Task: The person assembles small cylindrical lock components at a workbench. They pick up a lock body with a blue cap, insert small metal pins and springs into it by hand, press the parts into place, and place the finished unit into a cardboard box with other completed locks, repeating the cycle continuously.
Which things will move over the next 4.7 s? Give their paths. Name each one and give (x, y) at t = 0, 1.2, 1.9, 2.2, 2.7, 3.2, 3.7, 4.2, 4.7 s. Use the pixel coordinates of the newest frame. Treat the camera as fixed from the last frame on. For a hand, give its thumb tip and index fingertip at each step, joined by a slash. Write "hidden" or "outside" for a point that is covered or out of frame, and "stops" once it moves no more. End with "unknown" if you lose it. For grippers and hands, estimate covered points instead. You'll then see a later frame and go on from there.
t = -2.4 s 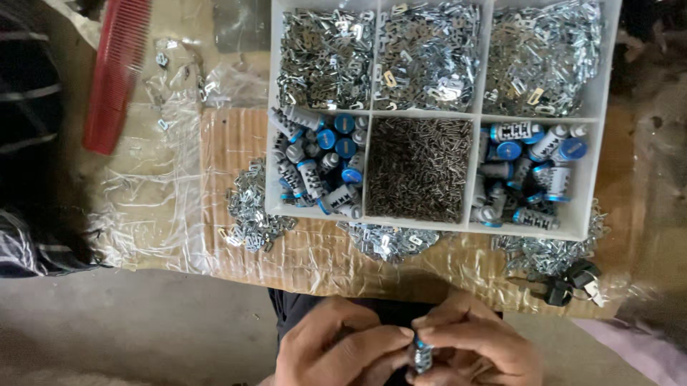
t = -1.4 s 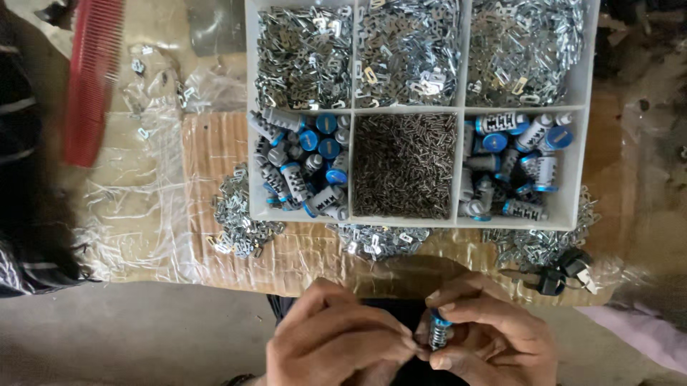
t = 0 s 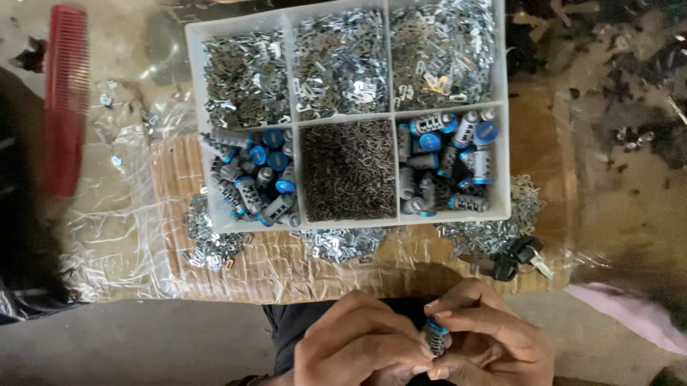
grey lock cylinder with blue cap: (436, 338) (419, 329) hidden hidden hidden hidden hidden (405, 313) hidden
black-headed keys on a ring: hidden (351, 337) (366, 330) (382, 318) (393, 329) (387, 317) (396, 323) (383, 321) hidden
left hand: (419, 365)/(416, 352) (382, 345)/(369, 322) (391, 314)/(379, 305) (387, 300)/(382, 298) (384, 303)/(389, 299) (381, 305)/(386, 297) (387, 305)/(390, 299) (379, 324)/(373, 313) (380, 330)/(379, 304)
right hand: (438, 361)/(449, 317) (419, 329)/(413, 318) (417, 294)/(410, 269) (410, 295)/(400, 274) (410, 300)/(400, 279) (419, 290)/(409, 275) (408, 300)/(399, 277) (395, 315)/(404, 295) (415, 347)/(407, 317)

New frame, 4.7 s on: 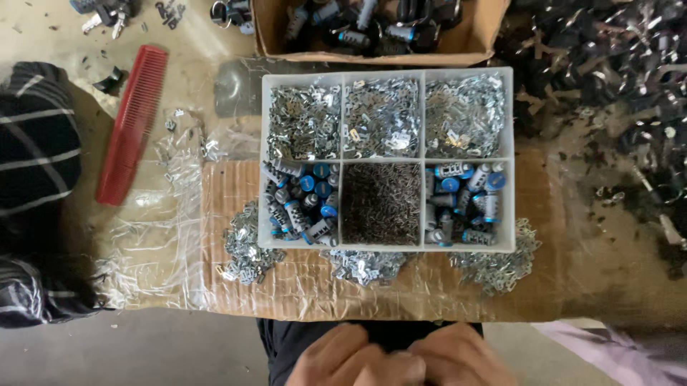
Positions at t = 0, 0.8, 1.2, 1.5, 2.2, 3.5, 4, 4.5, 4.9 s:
grey lock cylinder with blue cap: hidden hidden (488, 225) (430, 187) (432, 204) (429, 201) (433, 206) (433, 215) (431, 202)
left hand: (397, 349)/(397, 324) (371, 214)/(376, 196) (375, 226)/(386, 199) (386, 217)/(388, 197) (401, 216)/(398, 200) (404, 200)/(391, 183) (414, 212)/(388, 201) (409, 211)/(379, 205) (413, 217)/(378, 198)
right hand: (418, 378)/(413, 345) (468, 238)/(465, 222) (504, 233)/(498, 204) (424, 194)/(416, 152) (434, 223)/(441, 181) (430, 210)/(435, 168) (438, 219)/(444, 187) (435, 227)/(444, 199) (434, 215)/(443, 180)

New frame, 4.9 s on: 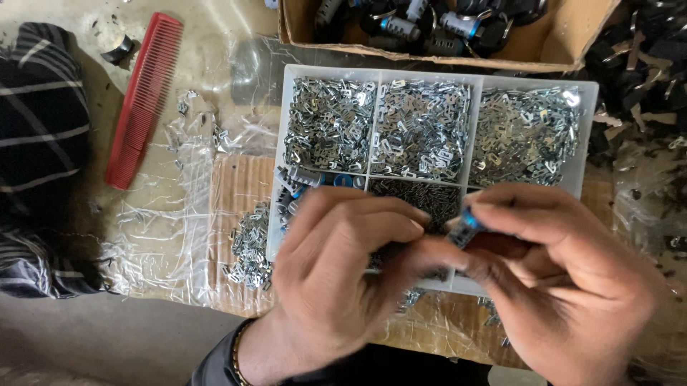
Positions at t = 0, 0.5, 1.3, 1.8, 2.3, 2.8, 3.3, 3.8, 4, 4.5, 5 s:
grey lock cylinder with blue cap: (464, 229) (462, 236) (467, 221) (465, 230) (464, 235) (459, 240) (454, 241) (461, 247) (476, 223) (468, 232) (464, 232)
left hand: (442, 251)/(405, 229) (439, 231)/(415, 216) (418, 226)/(413, 216) (420, 225)/(422, 205) (446, 250)/(434, 237) (440, 246)/(431, 235) (444, 250)/(430, 239) (453, 264)/(437, 243) (422, 222)/(412, 207) (438, 247)/(435, 233) (424, 252)/(425, 234)
right hand: (465, 243)/(483, 208) (466, 248)/(484, 213) (464, 241)/(490, 187) (467, 243)/(484, 204) (464, 251)/(483, 218) (463, 257)/(482, 224) (459, 261)/(475, 231) (452, 253)/(475, 230) (473, 241)/(504, 194) (472, 242)/(487, 210) (470, 242)/(486, 213)

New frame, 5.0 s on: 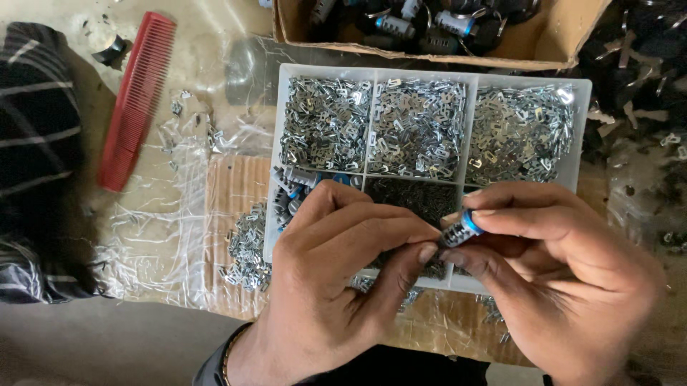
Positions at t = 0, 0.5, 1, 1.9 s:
grey lock cylinder with blue cap: (460, 229) (464, 225) (460, 237) (463, 385)
left hand: (422, 250)/(423, 233) (423, 232)/(423, 218) (454, 243)/(450, 221) outside
right hand: (467, 240)/(483, 211) (472, 242)/(492, 214) (465, 258)/(484, 239) (458, 385)/(483, 370)

